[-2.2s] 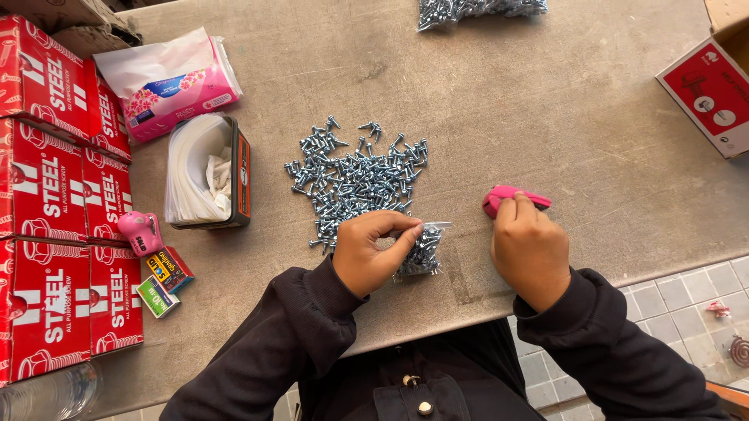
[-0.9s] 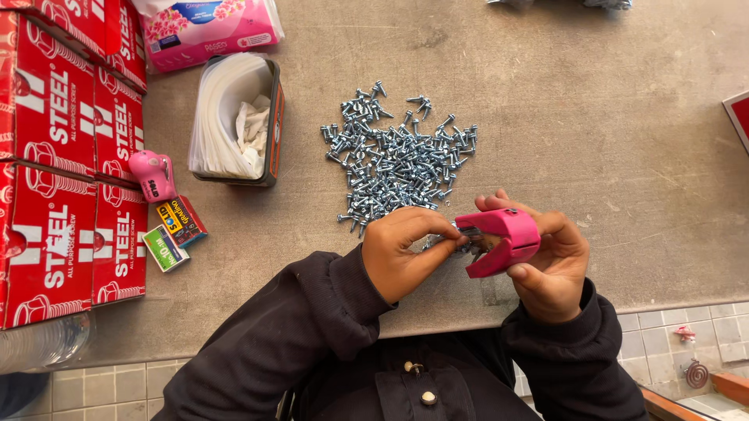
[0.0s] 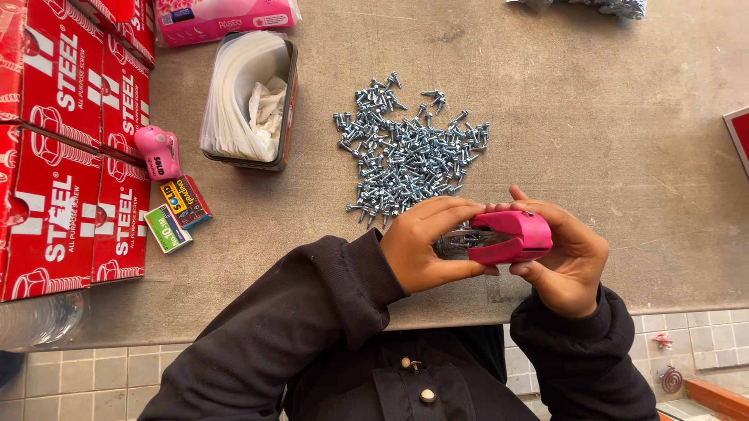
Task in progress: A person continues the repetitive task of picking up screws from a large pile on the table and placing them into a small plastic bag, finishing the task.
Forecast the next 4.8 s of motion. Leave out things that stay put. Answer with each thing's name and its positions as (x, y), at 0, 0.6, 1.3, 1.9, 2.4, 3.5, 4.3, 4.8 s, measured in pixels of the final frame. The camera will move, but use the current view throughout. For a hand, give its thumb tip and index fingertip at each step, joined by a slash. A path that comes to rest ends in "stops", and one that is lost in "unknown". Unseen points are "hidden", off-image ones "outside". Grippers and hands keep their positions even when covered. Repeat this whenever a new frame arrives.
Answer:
large pink stapler: (513, 235) (514, 227) (507, 225) (509, 229) (558, 224) (526, 194) stops
small bag filled with screws: (459, 242) (458, 244) (458, 233) (457, 236) (468, 227) (484, 164) outside outside
left hand: (497, 267)/(488, 210) (499, 257)/(480, 220) (507, 260)/(484, 209) (472, 230)/(480, 211) (486, 252)/(475, 201) (511, 209)/(452, 136) (553, 34)/outside (580, 28)/outside
right hand: (511, 272)/(516, 212) (499, 205)/(498, 210) (476, 217)/(488, 177) (486, 230)/(528, 146) (545, 215)/(593, 138) (496, 189)/(513, 134) (570, 18)/outside outside

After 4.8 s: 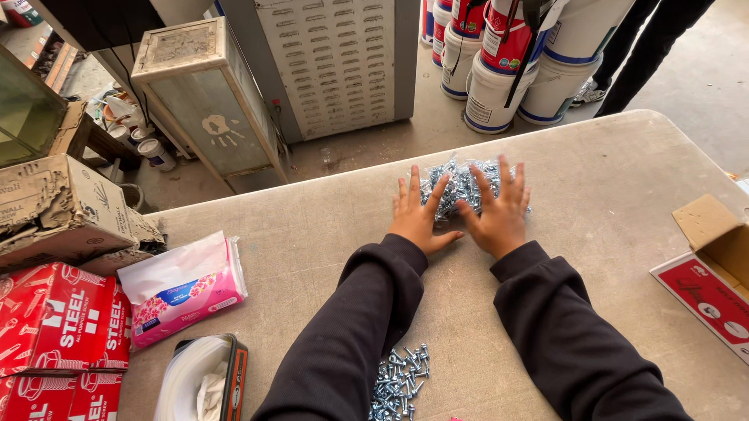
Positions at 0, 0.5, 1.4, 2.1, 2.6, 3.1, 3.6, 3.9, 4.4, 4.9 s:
large pink stapler: outside outside outside outside outside outside (451, 412) (453, 398) outside outside
small bag filled with screws: (459, 187) (454, 179) (429, 203) stops
small clear plastic bag: hidden hidden hidden hidden (130, 418) outside outside (363, 420) (334, 408) (336, 410)
left hand: (462, 237)/(446, 175) (461, 217)/(443, 161) (183, 332)/(173, 328) (167, 378)/(158, 382) outside outside (338, 411)/(348, 408) (332, 415)/(341, 411) outside outside/(348, 417)
right hand: (456, 201)/(471, 165) (469, 175)/(464, 153) (255, 331)/(245, 325) (169, 333)/(163, 348) (179, 394)/(165, 383) outside/(382, 401) (432, 364)/(433, 346) (441, 360)/(417, 353) (368, 404)/(367, 401) outside

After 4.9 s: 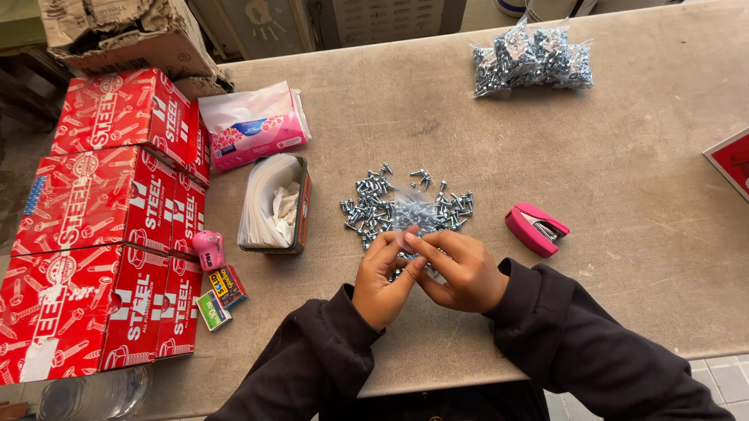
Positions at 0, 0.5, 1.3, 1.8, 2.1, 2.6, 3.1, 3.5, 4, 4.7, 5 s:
large pink stapler: (536, 228) (521, 210) (519, 218) stops
small clear plastic bag: (412, 219) (422, 215) (430, 233) (418, 239) (432, 234) (425, 254) (426, 259) (415, 246) (413, 248) (416, 238) (419, 238)
left hand: (419, 256)/(418, 233) (404, 243)/(406, 233) (425, 259)/(417, 264) (425, 267)/(411, 272) (425, 263)/(420, 263) (413, 256)/(412, 263) (401, 246)/(416, 247) (414, 254)/(422, 237) (412, 251)/(402, 228) (388, 233)/(390, 239) (386, 234)/(388, 240)
right hand: (413, 260)/(405, 240) (500, 228)/(503, 184) (412, 283)/(418, 249) (435, 245)/(431, 243) (418, 280)/(434, 264) (439, 256)/(447, 241) (438, 243)/(435, 235) (433, 251)/(428, 252) (432, 249)/(426, 248) (451, 253)/(443, 221) (448, 255)/(450, 242)

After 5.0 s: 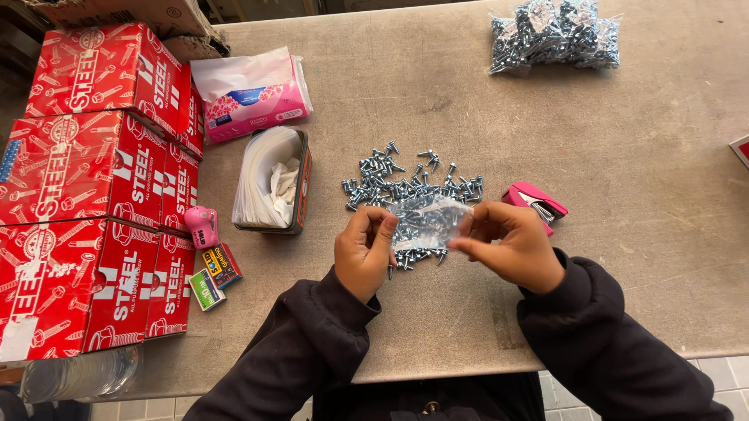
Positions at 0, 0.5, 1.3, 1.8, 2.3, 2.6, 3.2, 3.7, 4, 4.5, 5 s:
small clear plastic bag: (426, 223) (423, 224) (417, 232) (438, 248) (436, 240) (434, 239) (430, 238) (424, 241) (429, 234) (380, 220) (401, 210)
pile of loose silver screws: (407, 199) (407, 199) (407, 199) (407, 199) (407, 199) (407, 199) (407, 199) (407, 199) (407, 199) (412, 216) (414, 226)
left hand: (391, 218)/(393, 224) (390, 220)/(393, 232) (380, 217)/(392, 225) (407, 231)/(411, 236) (398, 227)/(405, 229) (400, 224)/(405, 226) (394, 221)/(403, 229) (398, 222)/(404, 230) (409, 252)/(375, 205) (406, 228)/(384, 204) (421, 221)/(403, 200)
right hand: (456, 242)/(458, 229) (464, 226)/(451, 205) (459, 235)/(444, 223) (456, 235)/(464, 239) (451, 240)/(467, 218) (450, 252)/(463, 223) (446, 251)/(446, 227) (447, 257)/(457, 237) (453, 251)/(449, 222) (432, 244)/(414, 204) (428, 217)/(426, 201)

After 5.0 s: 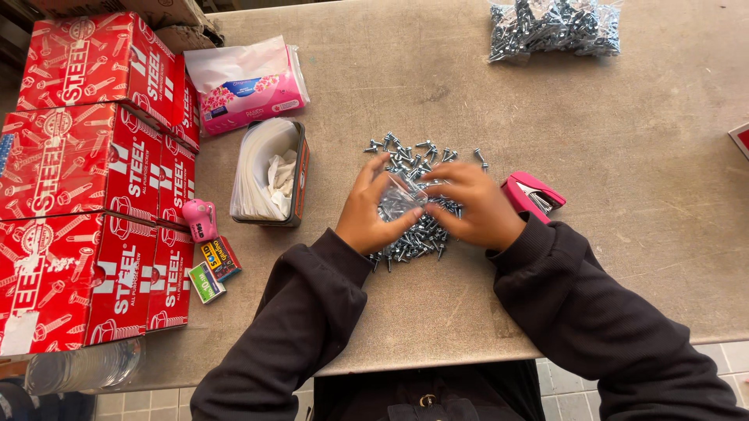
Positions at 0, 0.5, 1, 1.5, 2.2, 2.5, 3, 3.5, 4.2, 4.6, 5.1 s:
small clear plastic bag: (400, 198) (415, 165) (417, 179) (362, 239) (380, 210) (399, 184) (393, 190) (391, 200) (410, 211) (411, 212) (417, 223)
pile of loose silver screws: (413, 214) (417, 213) (427, 225) (421, 214) (426, 217) (418, 231) (428, 229) stops
left hand: (420, 208)/(402, 188) (431, 186)/(417, 160) (437, 197)/(428, 180) (392, 247)/(385, 212) (409, 216)/(396, 187) (416, 194)/(411, 174) (415, 203)/(408, 179) (421, 217)/(394, 183) (444, 226)/(412, 193) (442, 225)/(414, 193) (446, 228)/(427, 194)
right hand: (427, 204)/(425, 189) (424, 166)/(429, 139) (421, 187)/(419, 178) (428, 203)/(431, 154) (428, 264)/(403, 197) (408, 240)/(399, 211) (431, 215)/(424, 215) (440, 196)/(429, 185) (422, 196)/(421, 189) (432, 199)/(423, 207) (438, 224)/(422, 216)

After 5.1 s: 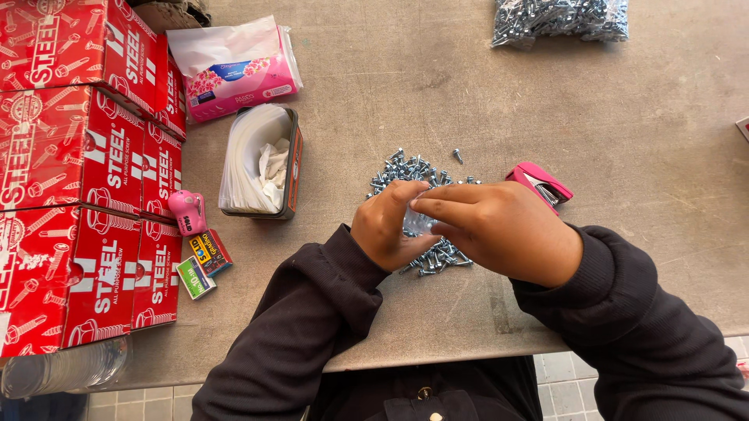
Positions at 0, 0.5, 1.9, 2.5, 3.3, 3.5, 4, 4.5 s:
small clear plastic bag: (417, 219) (389, 183) (406, 196) (409, 199) (415, 193) (417, 193) (415, 191) (409, 187)
left hand: (447, 223)/(427, 188) (419, 194)/(378, 163) (432, 215)/(407, 178) (435, 219)/(410, 179) (406, 196)/(412, 194) (410, 198)/(415, 197) (409, 196)/(411, 194) (400, 197)/(402, 196)
right hand: (440, 220)/(423, 212) (444, 219)/(435, 200) (450, 186)/(440, 182) (449, 231)/(445, 208) (443, 176)/(435, 161) (430, 182)/(423, 174) (449, 169)/(445, 165) (450, 195)/(441, 187)

